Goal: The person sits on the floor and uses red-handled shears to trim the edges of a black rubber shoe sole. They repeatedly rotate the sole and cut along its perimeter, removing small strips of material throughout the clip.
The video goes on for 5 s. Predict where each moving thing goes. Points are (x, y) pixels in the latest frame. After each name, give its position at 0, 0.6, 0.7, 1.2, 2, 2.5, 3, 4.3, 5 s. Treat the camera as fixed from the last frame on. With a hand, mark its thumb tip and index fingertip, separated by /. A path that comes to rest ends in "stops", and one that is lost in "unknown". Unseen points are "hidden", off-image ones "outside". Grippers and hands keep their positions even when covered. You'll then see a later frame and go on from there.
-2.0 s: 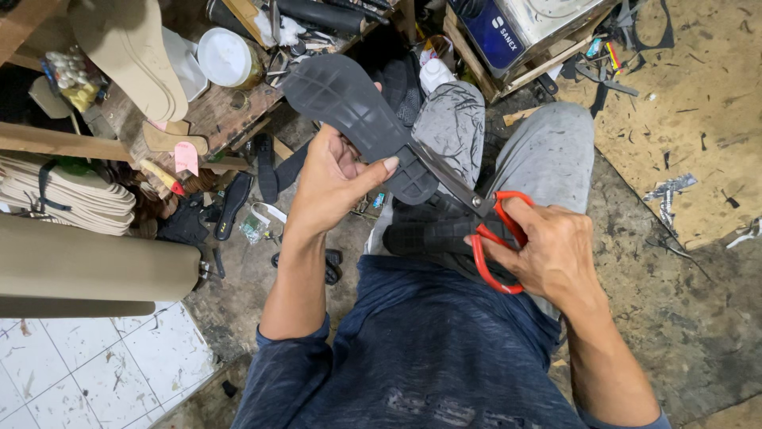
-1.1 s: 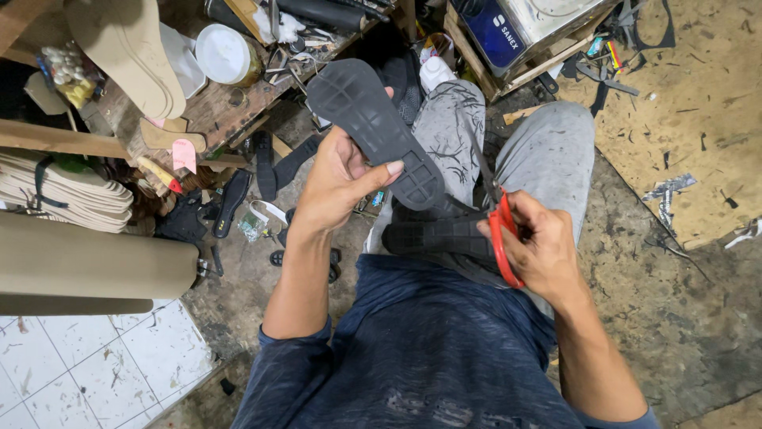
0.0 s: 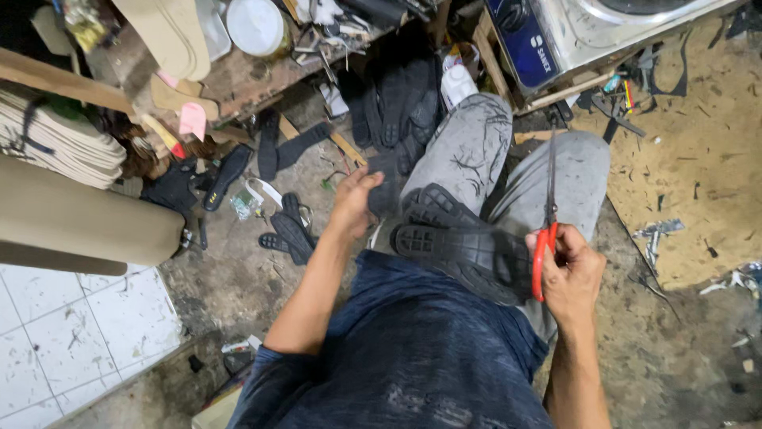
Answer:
red-handled shears: (550, 220) (560, 223) (562, 223) (588, 229) (520, 232) (518, 234) (519, 224) (514, 223) (514, 215)
black grid-tread rubber sole: (462, 253) (472, 246) (473, 252) (473, 188) (472, 109) (469, 118) (474, 125) (482, 146) (486, 159)
left hand: (385, 172)/(381, 158) (465, 231)/(474, 198) (473, 271)/(492, 233) (469, 221)/(466, 161) (438, 133)/(412, 73) (436, 135)/(409, 81) (441, 147)/(413, 98) (439, 145)/(419, 98) (450, 168)/(438, 111)
right hand: (531, 238)/(541, 241) (542, 243)/(543, 248) (543, 243)/(543, 247) (562, 248)/(560, 248) (503, 258)/(542, 237) (500, 258)/(542, 242) (501, 250)/(541, 236) (492, 248)/(528, 225) (491, 239)/(530, 226)

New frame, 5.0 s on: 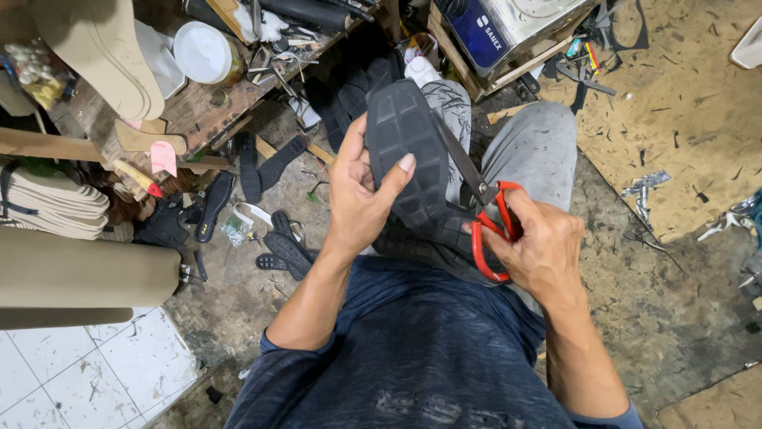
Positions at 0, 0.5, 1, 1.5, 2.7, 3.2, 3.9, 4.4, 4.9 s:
red-handled shears: (486, 197) (487, 193) (491, 193) (498, 195) (501, 202) (541, 182) (485, 196) (481, 187) (478, 193)
black grid-tread rubber sole: (408, 155) (411, 165) (400, 175) (382, 176) (377, 199) (363, 126) (334, 118) (356, 129) (363, 130)
left hand: (411, 162)/(390, 109) (415, 170)/(399, 114) (403, 178)/(397, 118) (382, 180)/(388, 119) (379, 207)/(411, 152) (349, 126)/(341, 99) (396, 140)/(332, 81) (408, 157)/(352, 84) (409, 161)/(360, 78)
right hand: (467, 224)/(503, 205) (465, 222)/(502, 203) (473, 223)/(510, 202) (483, 229)/(521, 206) (503, 238)/(538, 208) (520, 209)/(554, 201) (465, 226)/(502, 204) (462, 223)/(502, 194) (464, 226)/(499, 204)

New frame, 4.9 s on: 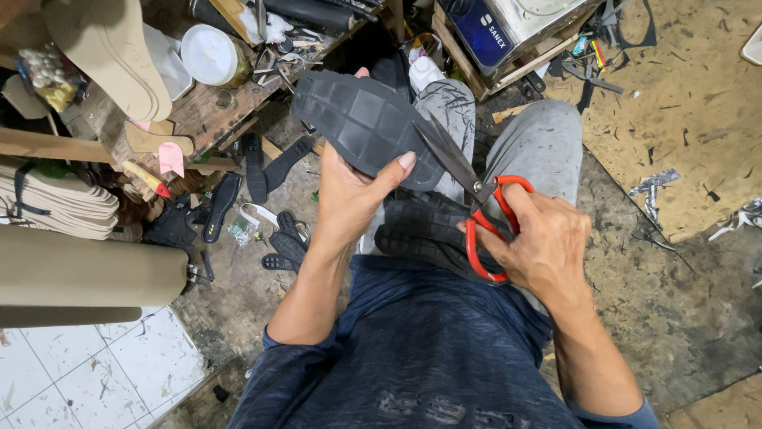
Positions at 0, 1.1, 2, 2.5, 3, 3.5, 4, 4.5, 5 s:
red-handled shears: (482, 192) (475, 207) (475, 205) (479, 200) (475, 204) (496, 187) (482, 193) (481, 194) (474, 194)
black grid-tread rubber sole: (367, 129) (354, 112) (378, 116) (400, 119) (389, 124) (412, 135) (420, 147) (417, 153) (422, 172)
left hand: (412, 159)/(363, 77) (392, 138)/(362, 94) (416, 166)/(382, 96) (432, 185)/(408, 110) (415, 159)/(398, 120) (431, 172)/(418, 132) (410, 146)/(393, 117) (413, 156)/(388, 111) (409, 148)/(408, 126)
right hand: (468, 225)/(504, 203) (458, 238)/(490, 214) (458, 236)/(491, 222) (462, 230)/(494, 217) (458, 233)/(493, 218) (474, 210)/(503, 206) (465, 218)/(486, 211) (465, 223)/(498, 201) (456, 225)/(491, 205)

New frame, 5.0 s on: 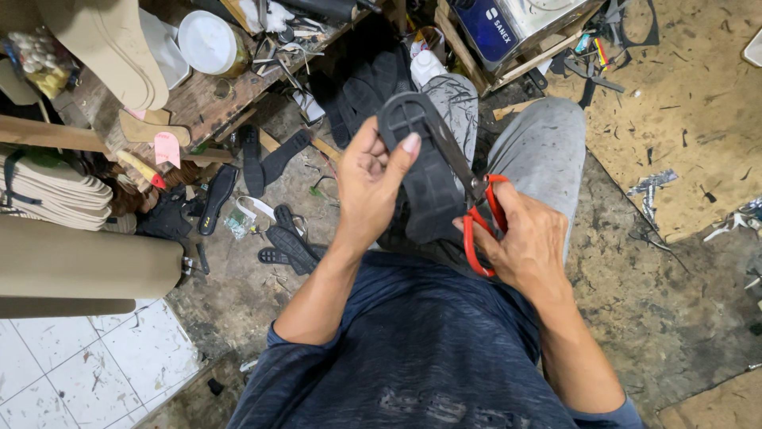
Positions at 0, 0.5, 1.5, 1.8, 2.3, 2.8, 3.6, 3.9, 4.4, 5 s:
red-handled shears: (476, 191) (487, 198) (487, 202) (489, 208) (505, 206) (501, 193) (485, 186) (487, 195) (486, 196) (492, 199)
black grid-tread rubber sole: (425, 167) (405, 169) (384, 194) (369, 197) (365, 196) (399, 112) (352, 108) (356, 83) (369, 89) (366, 87)
left hand: (412, 143)/(412, 120) (410, 151)/(410, 106) (403, 180)/(420, 144) (397, 190)/(416, 161) (397, 173)/(409, 156) (423, 154)/(398, 100) (422, 152)/(354, 96) (406, 147)/(368, 81) (407, 149)/(379, 76) (403, 145)/(374, 74)
right hand: (458, 222)/(493, 202) (471, 228)/(502, 213) (482, 237)/(512, 210) (486, 244)/(513, 214) (505, 239)/(528, 213) (490, 220)/(501, 210) (460, 218)/(503, 200) (469, 225)/(506, 206) (467, 227)/(504, 207) (474, 224)/(504, 216)

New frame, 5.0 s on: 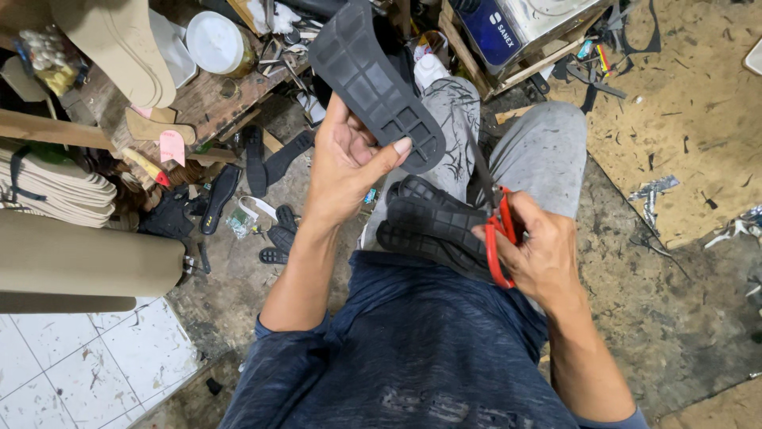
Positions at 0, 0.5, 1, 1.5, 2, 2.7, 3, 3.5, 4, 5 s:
black grid-tread rubber sole: (371, 87) (381, 105) (391, 114) (353, 122) (367, 117) (369, 114) (372, 116) (366, 113) (337, 105) (352, 96)
left hand: (407, 145)/(379, 75) (377, 127)/(382, 82) (355, 111)/(398, 95) (359, 119)/(374, 94) (377, 123)/(393, 99) (381, 126)/(402, 101) (383, 128)/(406, 99) (385, 133)/(391, 93) (386, 136)/(358, 81) (390, 135)/(365, 91)
right hand: (475, 225)/(506, 217) (477, 225)/(503, 222) (479, 227)/(500, 222) (467, 229)/(500, 207) (477, 227)/(511, 198) (482, 236)/(519, 210) (477, 244)/(515, 217) (485, 246)/(522, 224) (488, 245)/(526, 223) (483, 236)/(508, 219)

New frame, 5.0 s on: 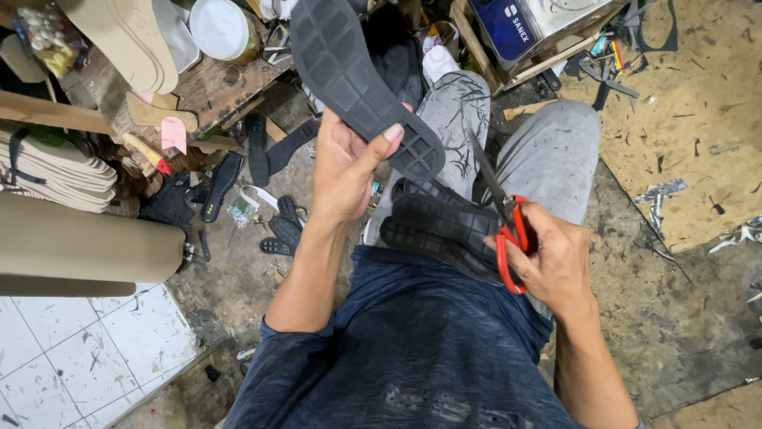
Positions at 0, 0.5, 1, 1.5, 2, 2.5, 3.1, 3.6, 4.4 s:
red-handled shears: (505, 209) (497, 193) (577, 187) (569, 185) (562, 197) (491, 228) (482, 220) stops
black grid-tread rubber sole: (361, 89) (392, 109) (350, 133) hidden hidden hidden hidden hidden hidden
black heeled sole with woven tread: (454, 217) (454, 217) (454, 217) (463, 222) (404, 118) (379, 88) (382, 101) (382, 115) (387, 122)
left hand: (399, 131)/(374, 84) (410, 148)/(396, 107) (359, 134)/(345, 130) (473, 238)/(489, 205) (414, 134)/(427, 116) (392, 120)/(368, 72) (402, 129)/(375, 81) (409, 136)/(388, 92) (404, 141)/(391, 97)
right hand: (489, 237)/(515, 220) (487, 222)/(513, 200) (564, 203)/(555, 211) (560, 197)/(545, 205) (541, 218)/(537, 216) (473, 257)/(501, 236) (468, 247)/(494, 229) (462, 245)/(486, 227) (467, 248)/(495, 222)

